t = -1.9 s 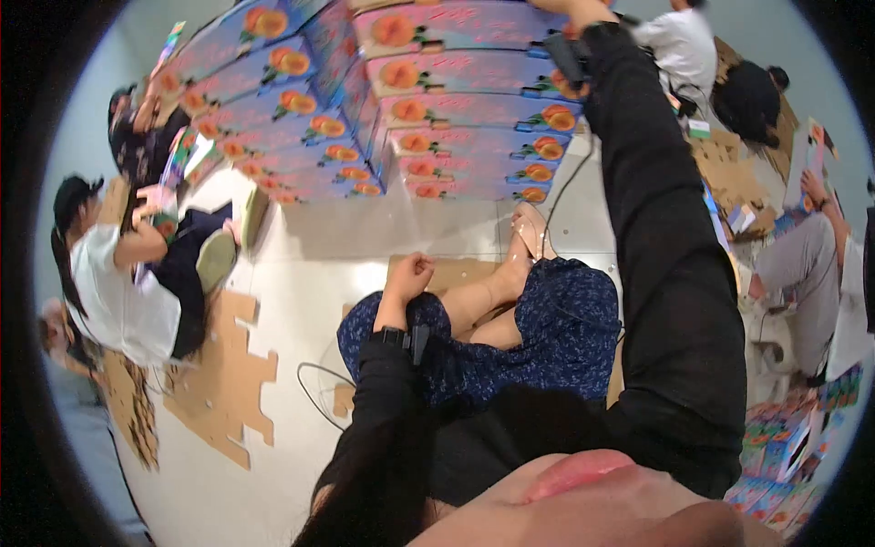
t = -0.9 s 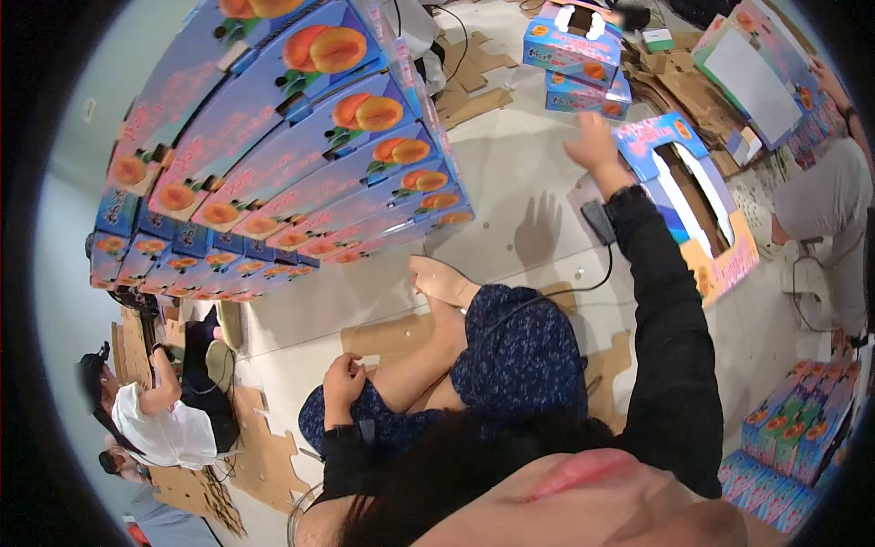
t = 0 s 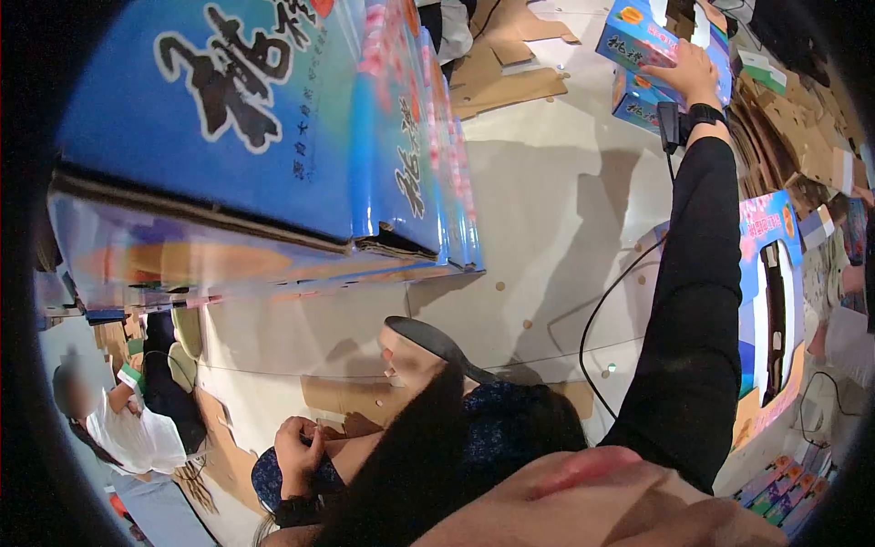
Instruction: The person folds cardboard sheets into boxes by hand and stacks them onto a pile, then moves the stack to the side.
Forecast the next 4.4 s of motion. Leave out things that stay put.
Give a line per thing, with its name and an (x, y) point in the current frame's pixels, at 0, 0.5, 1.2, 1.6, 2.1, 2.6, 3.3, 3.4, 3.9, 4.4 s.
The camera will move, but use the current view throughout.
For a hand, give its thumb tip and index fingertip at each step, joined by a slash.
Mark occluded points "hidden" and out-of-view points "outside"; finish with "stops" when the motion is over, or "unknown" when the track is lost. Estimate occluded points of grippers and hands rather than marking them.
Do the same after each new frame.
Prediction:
peach-print cardboard box: hidden (705, 27) (705, 27) (705, 27) (651, 146) (655, 142) (660, 203) (678, 251) hidden hidden
peach-print cardboard box: (663, 45) (660, 77) (682, 141) outside stops
left hand: (317, 430)/(309, 430) (320, 432)/(312, 434) (317, 435)/(310, 433) (315, 435)/(310, 432) (314, 434)/(310, 433) (313, 437)/(310, 434) (317, 443)/(313, 437) (318, 446)/(315, 440) (314, 449)/(313, 440) (328, 450)/(327, 440)
right hand: (648, 70)/(679, 43) (647, 93)/(675, 68) (646, 148)/(662, 115) (866, 300)/(835, 196) (766, 148)/(753, 143) (792, 179)/(765, 156) (757, 171)/(771, 138) (756, 218)/(797, 173) unknown

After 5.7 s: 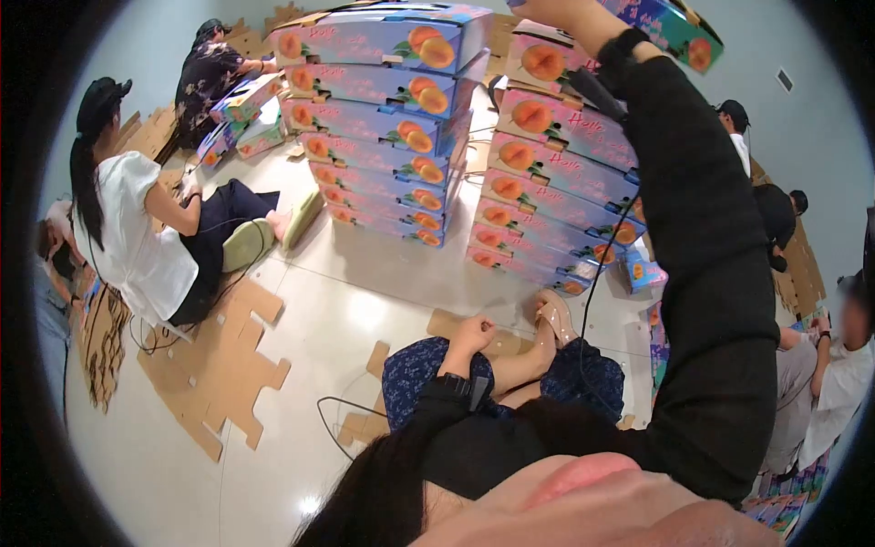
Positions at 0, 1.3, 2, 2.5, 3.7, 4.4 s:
peach-print cardboard box: (649, 21) (627, 52) (634, 59) (628, 47) (631, 68) (655, 57)
left hand: (492, 329)/(489, 326) (488, 332)/(485, 332) (487, 329)/(483, 330) (484, 331)/(480, 331) (484, 336)/(477, 334) (488, 346)/(484, 342)
right hand: outside (736, 74)/(760, 51) (705, 94)/(708, 46) (693, 108)/(703, 54) (575, 47)/(610, 2) (647, 380)/(644, 382)

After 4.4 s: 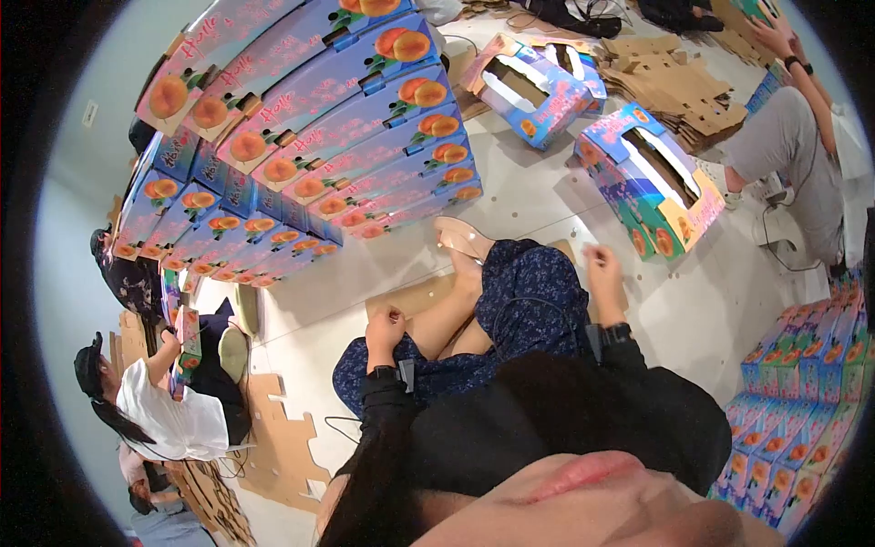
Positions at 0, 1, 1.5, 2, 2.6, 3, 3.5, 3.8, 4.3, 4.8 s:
peach-print cardboard box: (526, 90) (512, 72) (531, 100) (506, 388) (428, 353) (317, 337) (198, 312) (97, 117) (131, 116) (201, 125)
left hand: (400, 316)/(397, 313) (395, 298)/(388, 304) (399, 300)/(394, 303) (446, 290)/(399, 239) (381, 388)/(356, 366) (309, 432)/(283, 426) (244, 451)/(240, 497) (370, 295)/(365, 286) (401, 285)/(397, 276) (394, 287)/(388, 278)
right hand: (587, 249)/(587, 251) (516, 127)/(519, 97) (549, 102)/(554, 79) (683, 319)/(672, 251) (544, 370)/(498, 319) (382, 342)/(315, 346) (216, 363)/(157, 360) unknown

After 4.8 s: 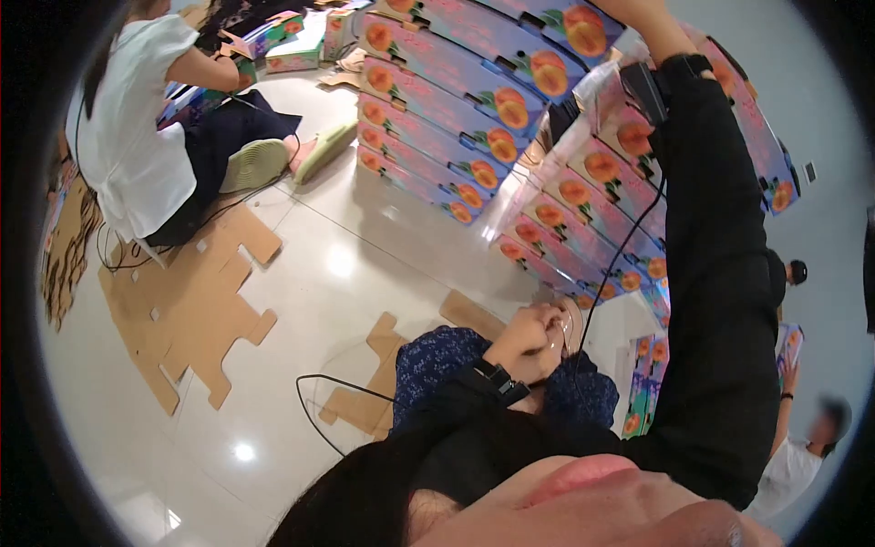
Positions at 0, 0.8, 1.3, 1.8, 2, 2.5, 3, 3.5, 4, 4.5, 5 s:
peach-print cardboard box: (752, 123) (752, 123) (738, 121) (741, 125) (737, 124) (758, 143) (736, 131) (739, 130) (743, 138) (740, 135) (744, 146)
peach-print cardboard box: (526, 16) outside outside stops
tall stack of peach-print boxes: (608, 205) (608, 205) (608, 205) (608, 205) (608, 205) (608, 205) (624, 196) (632, 196) (646, 201) (650, 205) (660, 209)
left hand: (557, 330)/(559, 319) (530, 311)/(528, 302) (526, 318)/(522, 310) (529, 317)/(526, 310) (530, 317)/(527, 310) (584, 285)/(591, 257) (676, 118)/(647, 61) (676, 97)/(645, 82) (648, 78)/(631, 84) (642, 74)/(625, 85) (644, 73)/(631, 86)
right hand: outside (686, 63)/outside (760, 180)/(794, 149) (758, 175)/(795, 152) (758, 172)/(795, 154) (759, 179)/(793, 157) (735, 214)/(759, 220) (751, 212)/(738, 201) (748, 218)/(747, 209) stops

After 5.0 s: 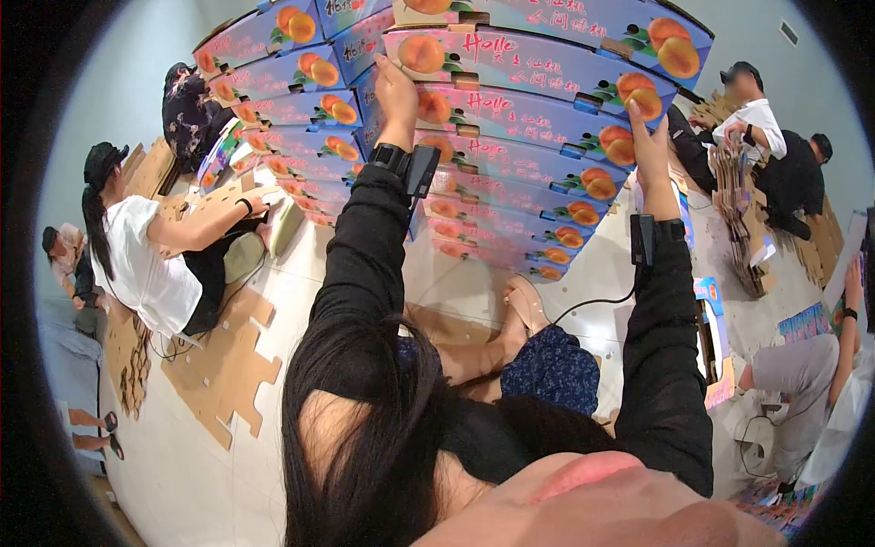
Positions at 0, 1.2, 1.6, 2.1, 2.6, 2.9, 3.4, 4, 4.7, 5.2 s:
peach-print cardboard box: (561, 19) (539, 12) (527, 3) (527, 3) (527, 3) (527, 3) hidden hidden hidden hidden
tall stack of peach-print boxes: (520, 153) (520, 158) (527, 206) stops
left hand: (378, 55)/(406, 63) (411, 21)/(401, 19) (416, 266)/(401, 241) (429, 335)/(417, 330) (429, 336)/(417, 332) (432, 336)/(420, 332) (433, 336)/(422, 333) (430, 338)/(421, 335) (433, 343)/(426, 339) (452, 269)/(440, 256)
right hand: (631, 103)/(644, 95) (664, 56)/(673, 56) (632, 326)/(655, 311) (689, 379)/(717, 365) (680, 362)/(704, 349) (677, 361)/(704, 351) (677, 357)/(700, 350) (679, 359)/(699, 351) (589, 333)/(605, 314) (556, 291)/(570, 287)

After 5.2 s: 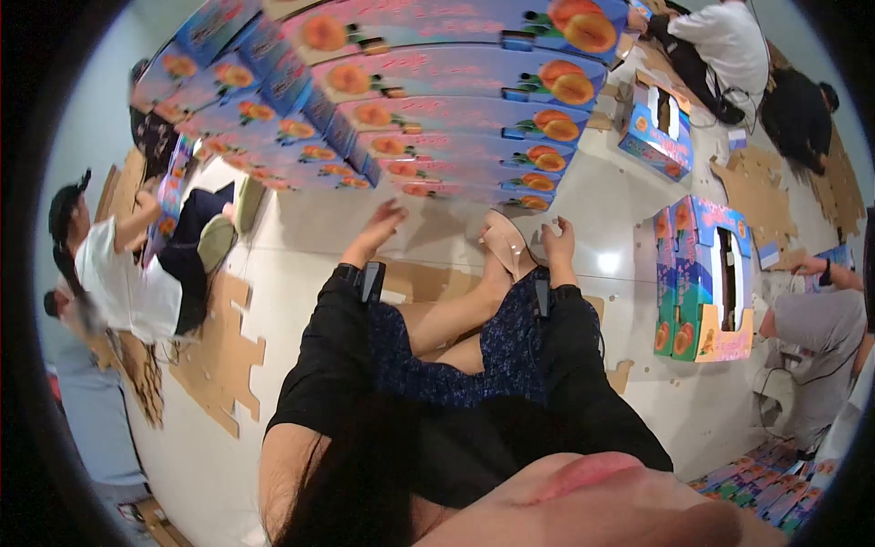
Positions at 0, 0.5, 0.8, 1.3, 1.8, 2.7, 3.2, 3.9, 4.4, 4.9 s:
tall stack of peach-print boxes: (458, 96) (468, 89) (467, 95) (469, 93) (498, 105) (581, 124) (613, 102) stops
peach-print cardboard box: (666, 280) (666, 280) (666, 280) (666, 280) (666, 280) (700, 289) (712, 293) (704, 324) (633, 389) (619, 415)
left hand: (405, 214)/(396, 200) (386, 177)/(388, 171) (386, 178)/(388, 175) (391, 172)/(400, 171) (416, 169)/(424, 167) (491, 158)/(495, 144) (439, 199)/(459, 165) (589, 378)/(632, 272) (539, 418)/(583, 371) (522, 434)/(568, 409)
right hand: (541, 223)/(559, 217) (535, 210)/(559, 190) (537, 206)/(557, 190) (551, 210)/(562, 199) (573, 243)/(581, 236) (672, 312)/(706, 303) (685, 337)/(723, 316) (633, 426)/(674, 432) (619, 432)/(641, 412) (683, 469)/(671, 436)

